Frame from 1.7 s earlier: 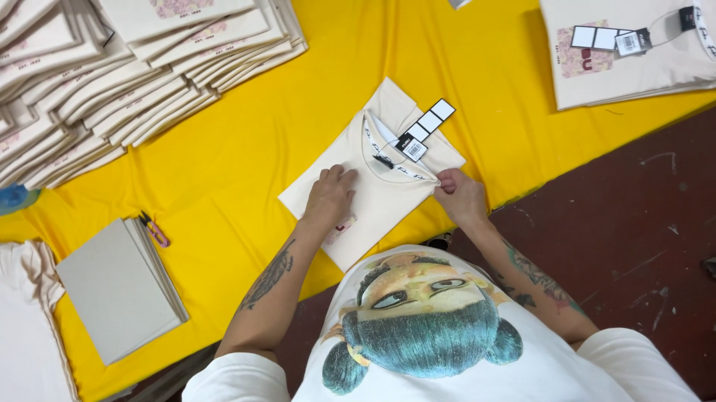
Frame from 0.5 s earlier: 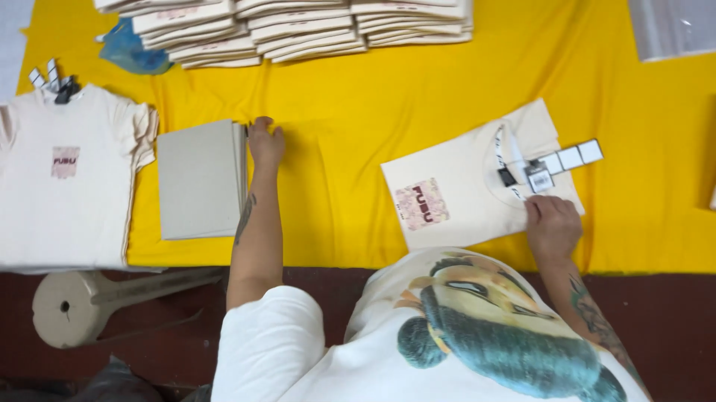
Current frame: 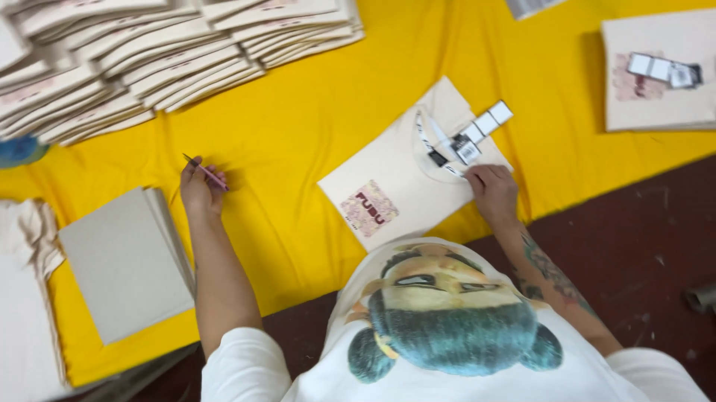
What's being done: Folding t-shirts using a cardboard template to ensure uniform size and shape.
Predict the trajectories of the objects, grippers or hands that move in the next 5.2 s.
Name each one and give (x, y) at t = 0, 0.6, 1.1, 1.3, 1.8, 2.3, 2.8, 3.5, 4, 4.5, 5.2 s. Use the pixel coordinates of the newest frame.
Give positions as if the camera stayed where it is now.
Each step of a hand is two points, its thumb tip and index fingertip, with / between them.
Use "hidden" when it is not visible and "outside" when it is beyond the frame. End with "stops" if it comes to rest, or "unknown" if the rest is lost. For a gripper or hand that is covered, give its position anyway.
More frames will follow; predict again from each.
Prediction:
folded cream FUBU t-shirt with tags: (414, 170) (412, 166) (411, 164) (414, 169) (414, 172) (418, 165) (407, 165) (418, 167) (412, 181) (399, 180) (406, 179)
pink thread snips with black blades: (206, 172) (455, 176) (368, 154) (337, 146) (264, 127) stops
left hand: (200, 167)/(199, 158) (454, 182)/(453, 173) (455, 179)/(457, 175) (409, 140)/(410, 132) (457, 144)/(450, 122) (417, 156)/(428, 152) (446, 144)/(435, 147) (430, 148)/(430, 142) (421, 153)/(417, 141) (428, 149)/(425, 126) (462, 183)/(466, 177)
right hand: (466, 171)/(468, 173) (469, 170)/(470, 171) (470, 167)/(471, 169) (550, 157)/(557, 154) (477, 166)/(497, 143) (470, 142)/(489, 126) (454, 110)/(461, 104) (457, 110)/(467, 107) (429, 148)/(410, 124) (409, 154)/(404, 149) (473, 180)/(468, 174)

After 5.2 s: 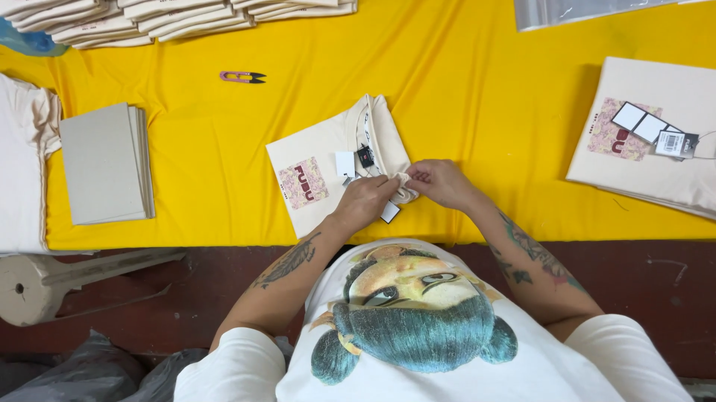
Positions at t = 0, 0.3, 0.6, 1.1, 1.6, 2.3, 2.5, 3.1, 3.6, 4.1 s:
folded cream FUBU t-shirt with tags: (339, 168) (335, 172) (336, 175) (341, 176) (340, 170) (338, 172) (342, 157) (373, 165) (380, 165) (378, 161)
left hand: (392, 188)/(401, 184) (393, 201)/(395, 201) (392, 205)/(398, 206) (387, 172)/(384, 162) (376, 111)/(382, 101) (305, 150)/(295, 136) (293, 160)/(290, 159) (316, 143)/(314, 130) (322, 107)/(323, 103) (385, 102)/(381, 103)
right hand: (408, 189)/(407, 182) (392, 190)/(385, 192) (387, 165)/(368, 186) (400, 154)/(389, 146) (365, 155)/(357, 139) (388, 201)/(406, 179) (403, 133)/(412, 122) (330, 201)/(331, 174) (333, 207)/(336, 179) (339, 211)/(347, 179)

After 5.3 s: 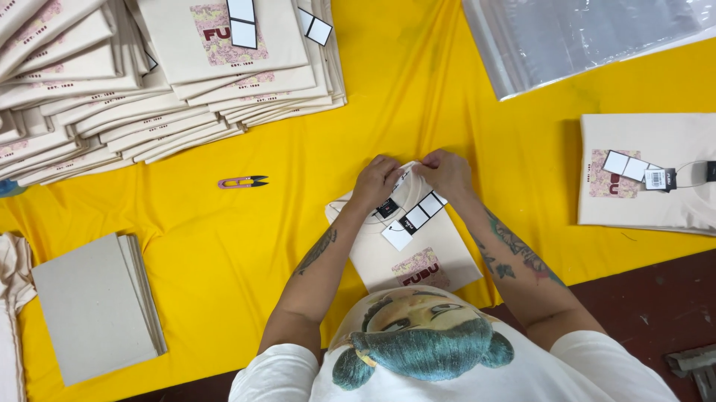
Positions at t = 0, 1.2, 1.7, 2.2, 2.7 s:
folded cream FUBU t-shirt with tags: (405, 232) (399, 232) (397, 242) (394, 236) (363, 244)
left hand: (403, 168)/(402, 168) (326, 209)/(320, 208) (328, 217)/(324, 210) (346, 239)/(322, 232) (305, 242)/(299, 218)
right hand: (417, 169)/(424, 164) (382, 289)/(375, 265) (393, 317)/(379, 294) (440, 238)/(451, 211) (401, 247)/(400, 223)

